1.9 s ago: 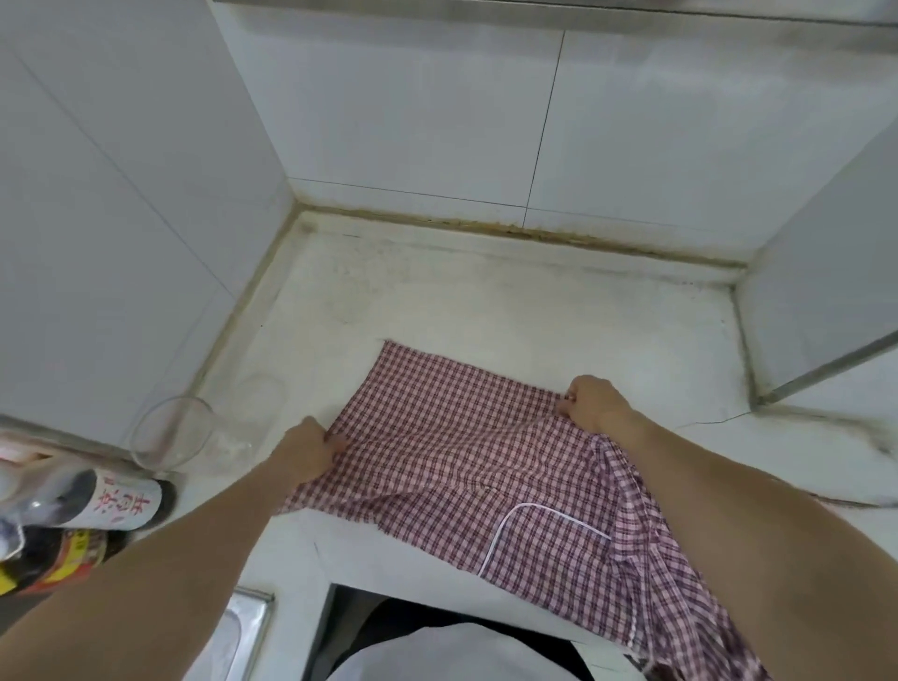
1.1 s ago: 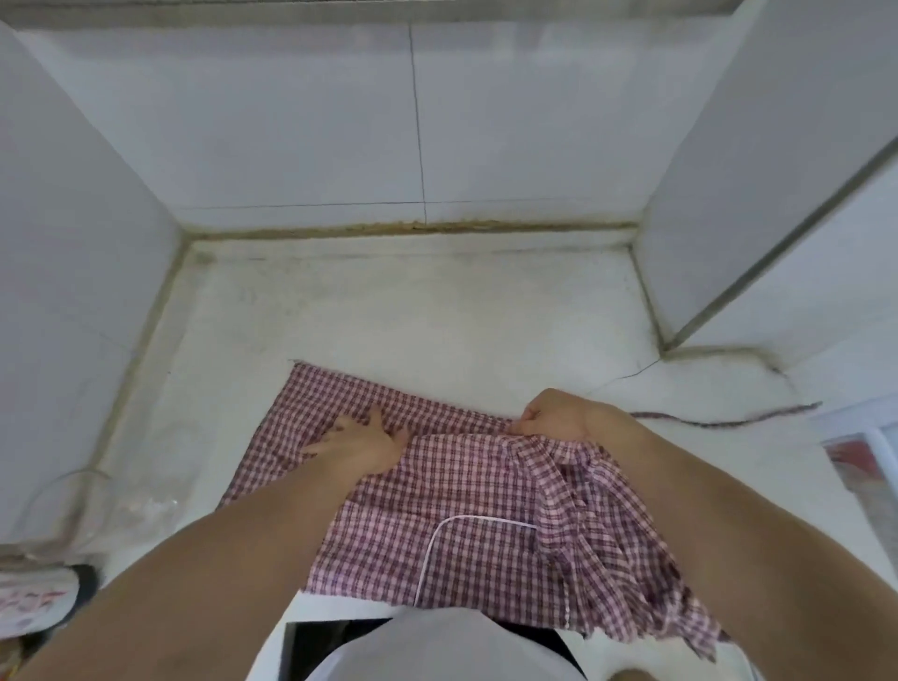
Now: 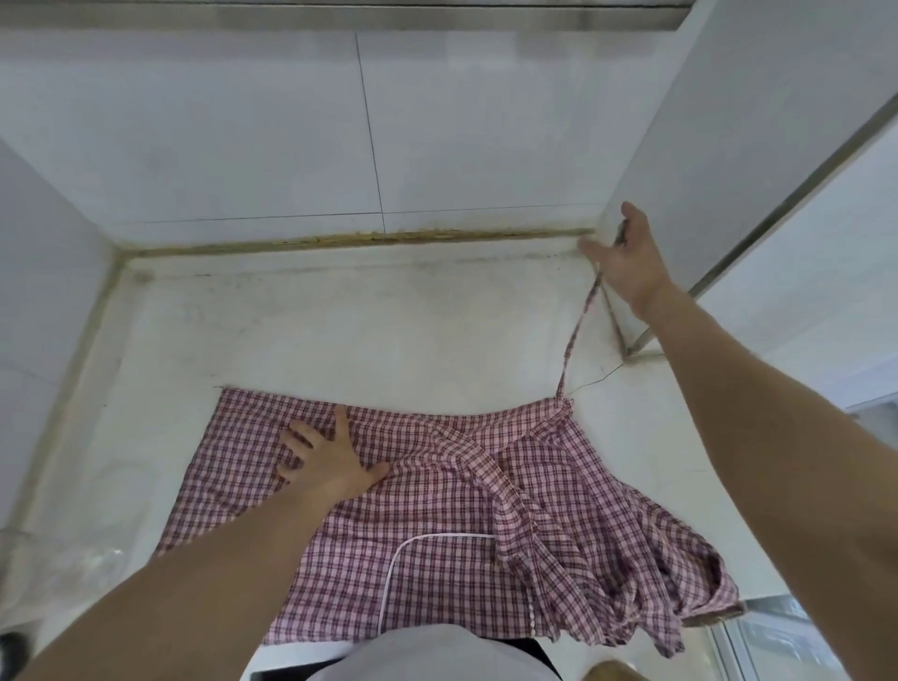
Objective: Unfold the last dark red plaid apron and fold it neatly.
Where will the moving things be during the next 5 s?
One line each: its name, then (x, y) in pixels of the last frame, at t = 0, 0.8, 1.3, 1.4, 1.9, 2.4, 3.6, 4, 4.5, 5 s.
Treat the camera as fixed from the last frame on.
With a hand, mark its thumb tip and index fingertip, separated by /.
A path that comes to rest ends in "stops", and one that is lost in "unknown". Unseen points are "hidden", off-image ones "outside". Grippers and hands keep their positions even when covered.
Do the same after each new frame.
dark red plaid apron: (449, 513) (445, 512) (415, 521) (413, 519) (409, 518) (418, 516) (425, 515) (423, 519) (423, 521) (420, 530)
left hand: (393, 464)/(333, 405) (393, 469)/(335, 404) (357, 474)/(295, 411) (357, 474)/(292, 410) (466, 471)/(476, 424) (462, 485)/(489, 420) (457, 486)/(490, 417) (489, 462)/(491, 416) (479, 461)/(468, 417) (486, 493)/(451, 448)
right hand: (579, 243)/(614, 213) (540, 420)/(558, 430) (506, 449)/(539, 442) (506, 430)/(531, 418) (504, 438)/(528, 432) (554, 433)/(558, 437) (568, 259)/(566, 262) (572, 384)/(565, 379) (668, 520)/(665, 523) (673, 530)/(705, 505)

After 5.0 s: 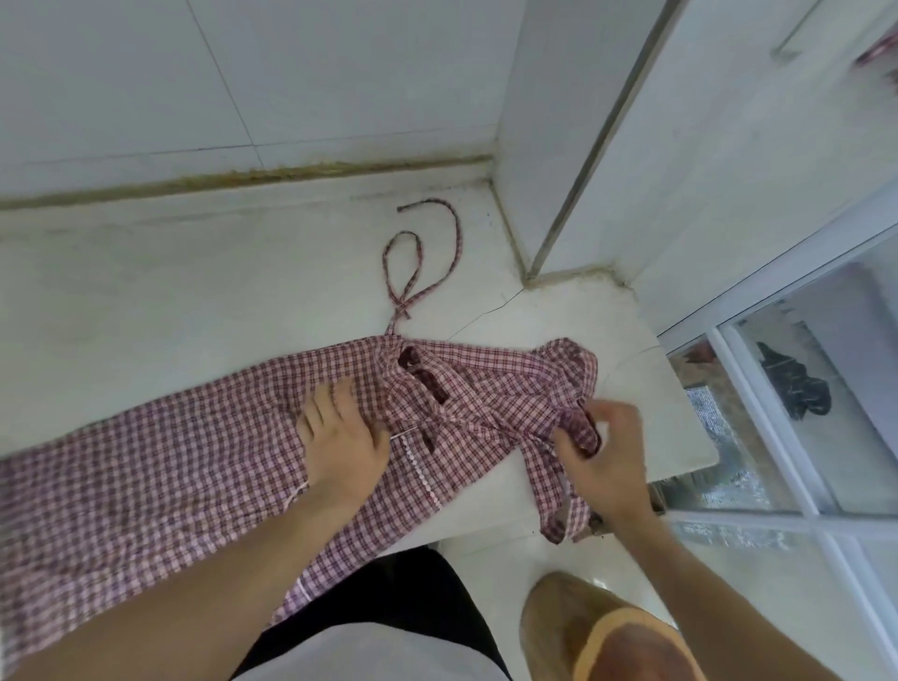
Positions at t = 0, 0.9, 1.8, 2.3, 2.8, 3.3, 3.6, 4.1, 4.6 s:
dark red plaid apron: (309, 463) (324, 451) (345, 446) (349, 463) (346, 453) (350, 445) (334, 452) (328, 458) (340, 440)
left hand: (382, 423)/(343, 384) (368, 493)/(307, 419) (344, 466)/(303, 379) (314, 413)/(286, 373) (256, 372)/(262, 372) (280, 390)/(246, 362) (257, 409)/(199, 385) (227, 400)/(175, 364) (395, 475)/(338, 391)
right hand: (554, 432)/(583, 406) (655, 363)/(659, 341) (605, 339)/(623, 309) (407, 381)/(414, 351) (419, 342)/(414, 318) (422, 347)/(425, 322) (343, 403)/(347, 373) (365, 402)/(392, 365) (549, 431)/(574, 398)

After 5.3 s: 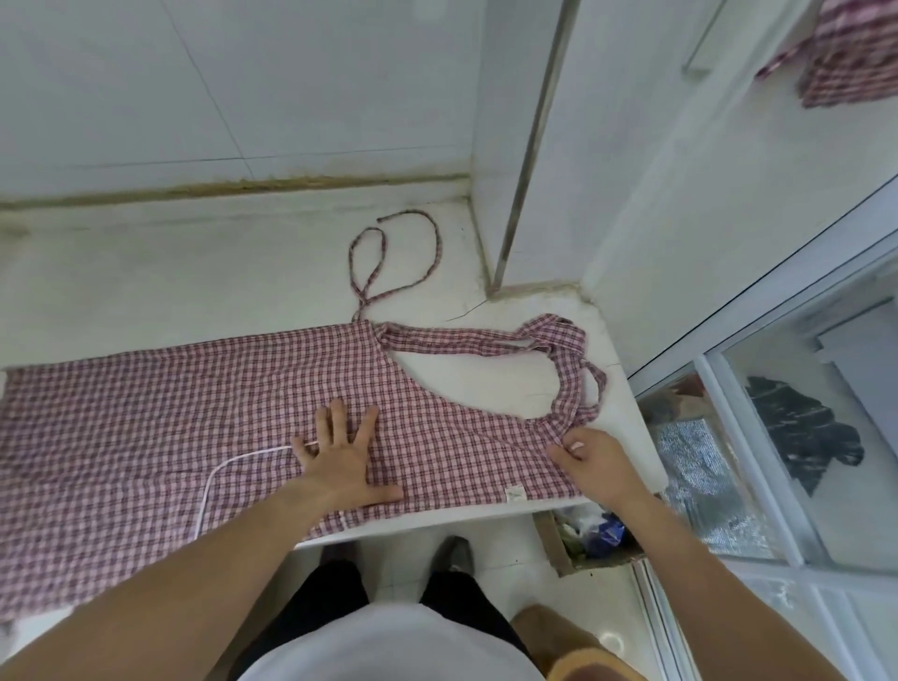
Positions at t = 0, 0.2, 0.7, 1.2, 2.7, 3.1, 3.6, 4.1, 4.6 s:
dark red plaid apron: (288, 433) (286, 440) (290, 435) (299, 432) (304, 419) stops
left hand: (403, 492)/(369, 402) (400, 499)/(369, 406) (408, 457)/(376, 385) (405, 397)/(372, 353) (392, 420)/(346, 335) stops
right hand: (545, 447)/(572, 467) (553, 451)/(582, 468) (585, 367)/(590, 362) (585, 341)/(581, 331) (595, 337)/(579, 320) (565, 364)/(585, 321) (501, 320)/(493, 314) (544, 338)/(562, 346) (592, 292)/(584, 274)

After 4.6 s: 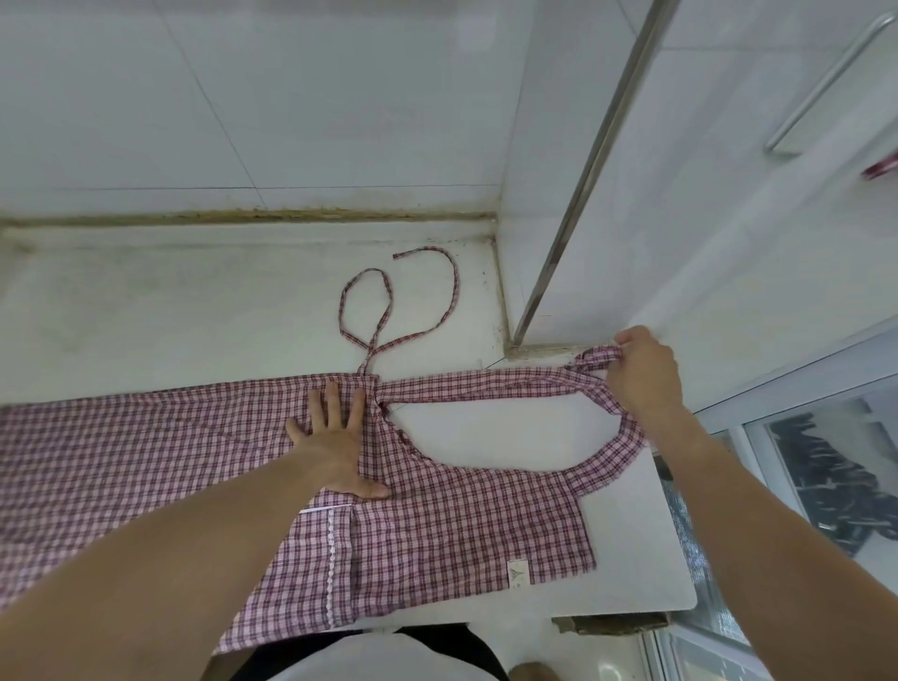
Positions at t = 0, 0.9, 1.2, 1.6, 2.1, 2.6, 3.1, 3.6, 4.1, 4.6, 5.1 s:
dark red plaid apron: (288, 491) (289, 491) (287, 492) (289, 495) (288, 503) (297, 506) (258, 517) (266, 516) (245, 572) (269, 518) (278, 508)
left hand: (388, 495)/(353, 389) (387, 496)/(351, 390) (387, 495)/(350, 391) (388, 499)/(353, 393) (400, 459)/(367, 391) (268, 514)/(243, 470) (198, 666)/(193, 533) (120, 627)/(172, 559) (46, 627)/(43, 628) (41, 494)/(34, 514) (41, 467)/(24, 487)
right hand: (624, 368)/(615, 345) (571, 360)/(610, 332) (607, 413)/(620, 421) (648, 440)/(652, 436) (636, 425)/(697, 404) (357, 541)/(386, 461) (242, 672)/(270, 547) (362, 635)/(315, 571) (378, 598)/(388, 616) (366, 447)/(401, 467) (376, 441)/(396, 452)

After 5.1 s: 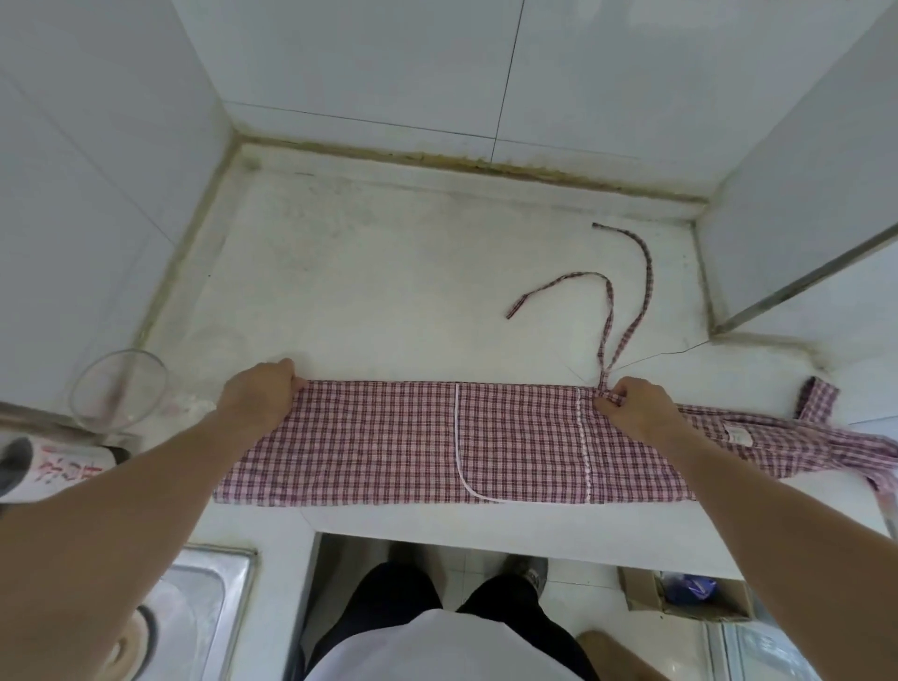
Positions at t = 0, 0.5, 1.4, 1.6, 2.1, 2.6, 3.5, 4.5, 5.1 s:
dark red plaid apron: (512, 444) (504, 442) (477, 449) (481, 456) (489, 456) (519, 469) (529, 470) (521, 467) (543, 473)
left hand: (298, 371)/(283, 386) (423, 424)/(413, 392) (544, 451)/(532, 399) (591, 477)/(568, 424) (598, 469)/(567, 420) (591, 466)/(563, 420) (594, 467)/(565, 420) (596, 469)/(567, 421) (618, 478)/(583, 422)
right hand: (596, 399)/(616, 411) (502, 435)/(505, 416) (582, 471)/(604, 432) (624, 489)/(624, 448) (811, 527)/(811, 487) (867, 501)/(877, 492) outside/(891, 438) (840, 480)/(823, 447) outside

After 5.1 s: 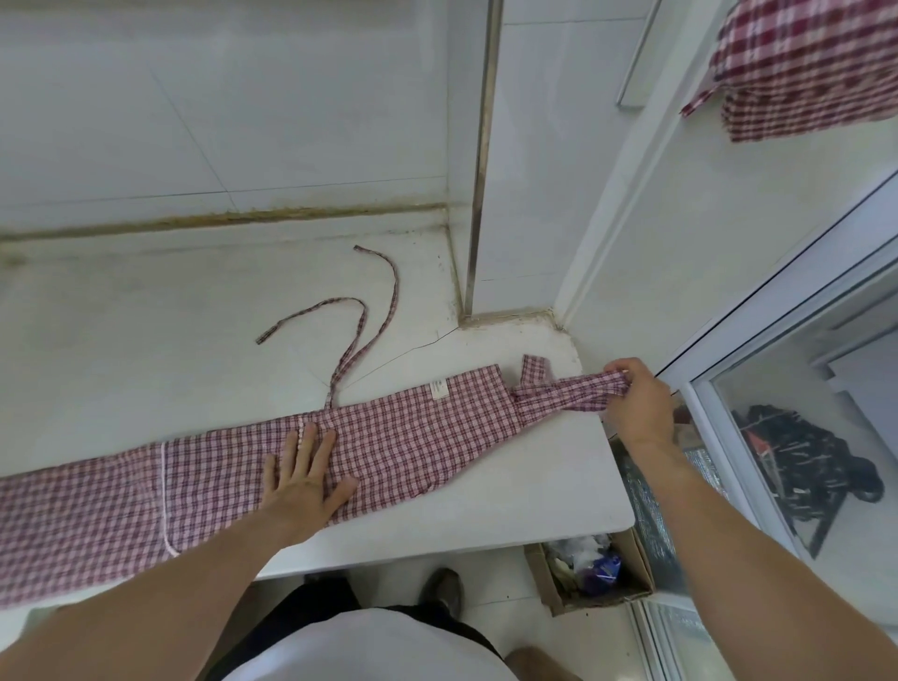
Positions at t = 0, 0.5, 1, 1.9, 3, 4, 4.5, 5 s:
dark red plaid apron: (241, 487) (241, 477) (234, 477) (237, 479) (291, 513) (316, 585) (285, 488) (259, 467)
left hand: (355, 475)/(326, 428) (346, 484)/(327, 430) (343, 487)/(329, 431) (201, 499)/(206, 451) (174, 584)/(221, 541) (196, 570)/(136, 583) (110, 466)/(75, 467) (134, 454)/(105, 421)
right hand: (623, 401)/(608, 371) (613, 400)/(614, 381) (619, 398)/(623, 372) (367, 478)/(391, 427) (439, 529)/(406, 502) (423, 538)/(463, 539) (408, 427)/(427, 442) (392, 403)/(408, 410)

